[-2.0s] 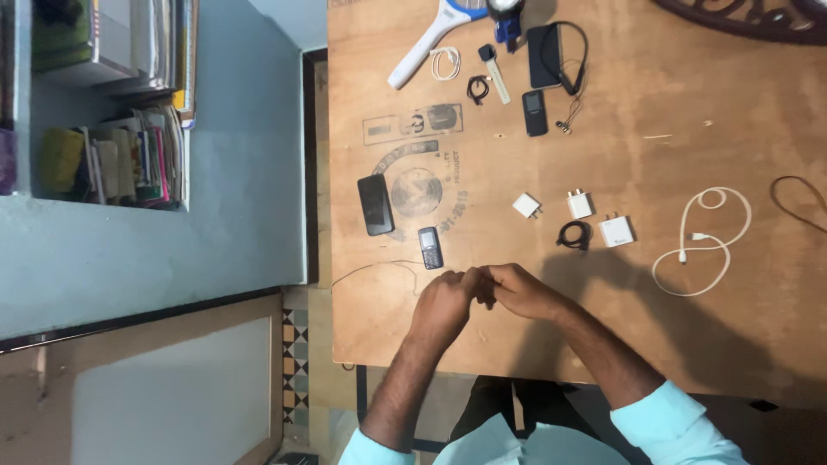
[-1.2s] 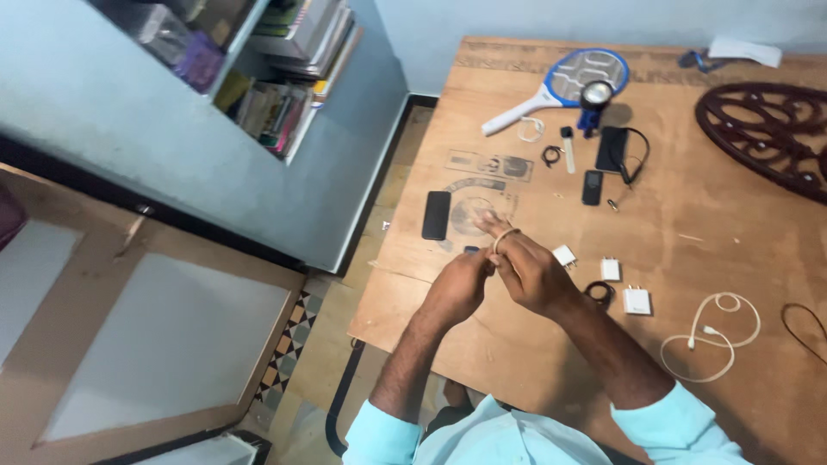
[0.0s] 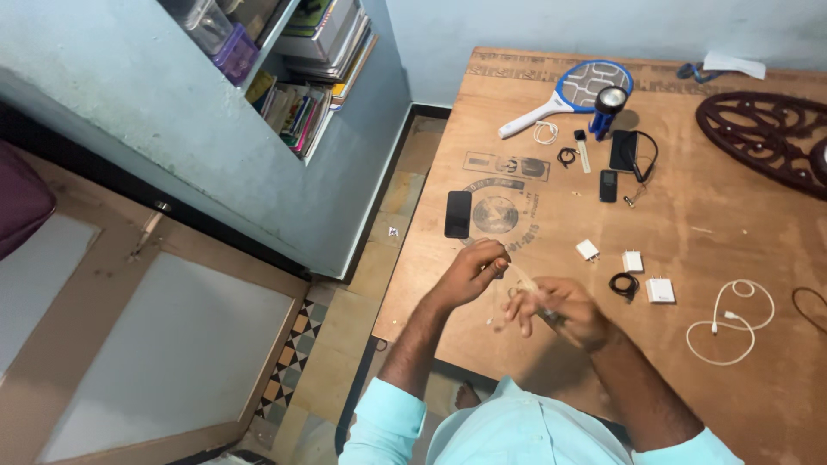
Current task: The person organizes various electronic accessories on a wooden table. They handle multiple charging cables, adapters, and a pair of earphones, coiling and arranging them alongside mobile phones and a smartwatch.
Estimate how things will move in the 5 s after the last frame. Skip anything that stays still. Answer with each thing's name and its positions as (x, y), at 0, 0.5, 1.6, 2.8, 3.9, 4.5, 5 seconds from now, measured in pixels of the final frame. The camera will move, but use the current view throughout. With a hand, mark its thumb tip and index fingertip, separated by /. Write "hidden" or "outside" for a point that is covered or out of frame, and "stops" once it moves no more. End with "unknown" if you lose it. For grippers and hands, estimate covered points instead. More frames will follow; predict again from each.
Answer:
off-white charging cable: (530, 287) (513, 328) (588, 331) (626, 289) (633, 290) (596, 304) (574, 291)
left hand: (509, 264)/(502, 267) (507, 294)/(506, 289) (580, 301)/(581, 296) (621, 297)/(617, 268) (629, 317)/(606, 280) (586, 299)/(582, 298) (584, 300)/(579, 290)
right hand: (539, 291)/(525, 306) (522, 339)/(512, 348) (599, 334)/(586, 349) (652, 293)/(631, 309) (645, 279)/(642, 273) (619, 302)/(623, 273) (577, 304)/(576, 298)

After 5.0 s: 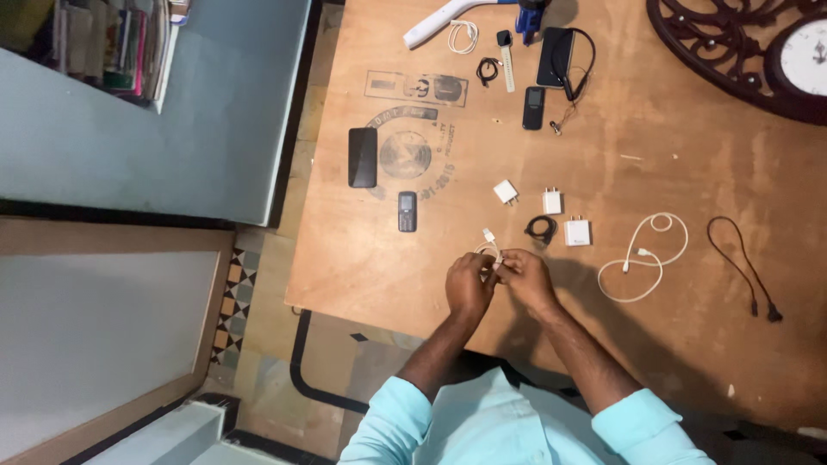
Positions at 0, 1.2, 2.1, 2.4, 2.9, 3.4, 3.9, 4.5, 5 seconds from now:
off-white charging cable: (491, 256) (496, 207) stops
left hand: (498, 272)/(493, 261) (482, 259)/(483, 251) (476, 254)/(478, 248) (515, 268)/(516, 258) (599, 350)/(587, 304) outside/(600, 372) outside/(508, 364) outside/(349, 375) outside/(212, 426)
right hand: (497, 265)/(498, 255) (507, 230)/(508, 225) (535, 261)/(529, 256) (565, 262)/(556, 256) (719, 344)/(705, 317) outside outside/(821, 390) outside/(652, 392) outside/(454, 420)

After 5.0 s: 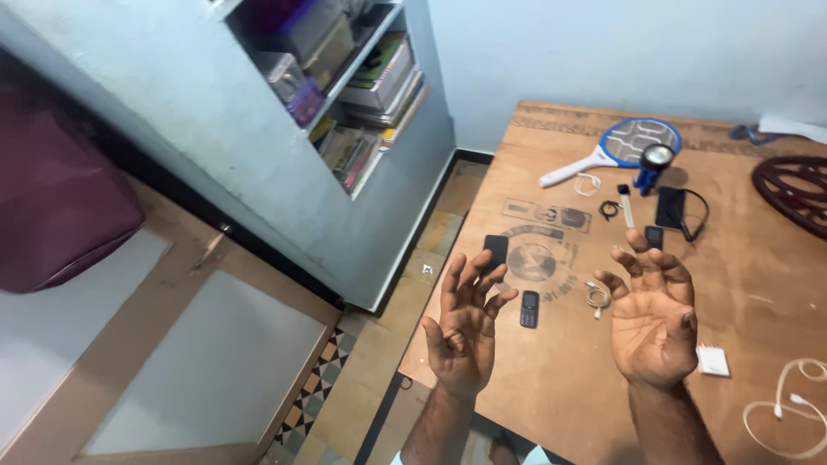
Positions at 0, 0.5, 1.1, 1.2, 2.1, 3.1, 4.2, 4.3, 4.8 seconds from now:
left hand: (419, 320)/(462, 255) (398, 404)/(426, 302) (333, 460)/(361, 347) (298, 460)/(331, 349) (132, 385)/(177, 301) (101, 197)/(154, 140) (187, 123)/(210, 93) (202, 101)/(222, 76) (285, 40)/(293, 28)
right hand: (686, 314)/(655, 252) (651, 341)/(607, 281) (569, 367)/(531, 303) (529, 374)/(497, 308) (290, 311)/(285, 263) (215, 154)/(222, 120) (294, 15)/(296, 1) (303, 1)/outside outside

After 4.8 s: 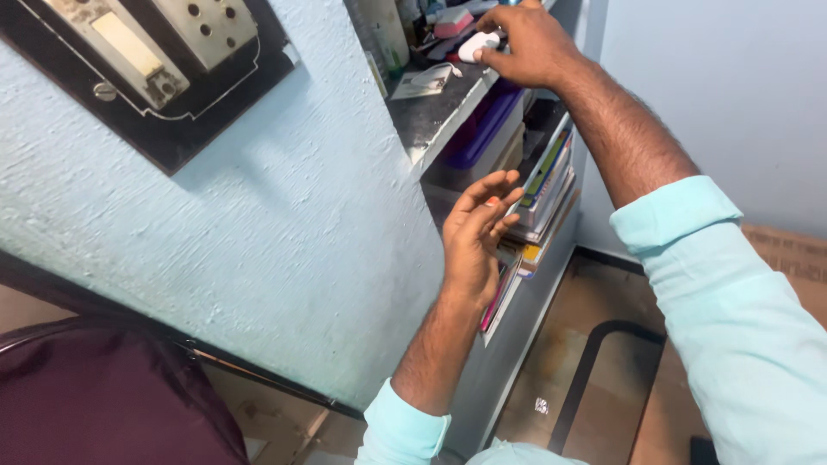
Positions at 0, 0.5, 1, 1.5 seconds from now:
white earbuds case: (478, 46) (466, 46) (483, 39) (529, 135)
left hand: (492, 202)/(501, 178) (510, 170)/(510, 145) (517, 161)/(514, 142) (514, 144)/(516, 137)
right hand: (477, 58)/(482, 26) (462, 70)/(469, 22) (470, 71)/(477, 17) (534, 160)/(526, 113)

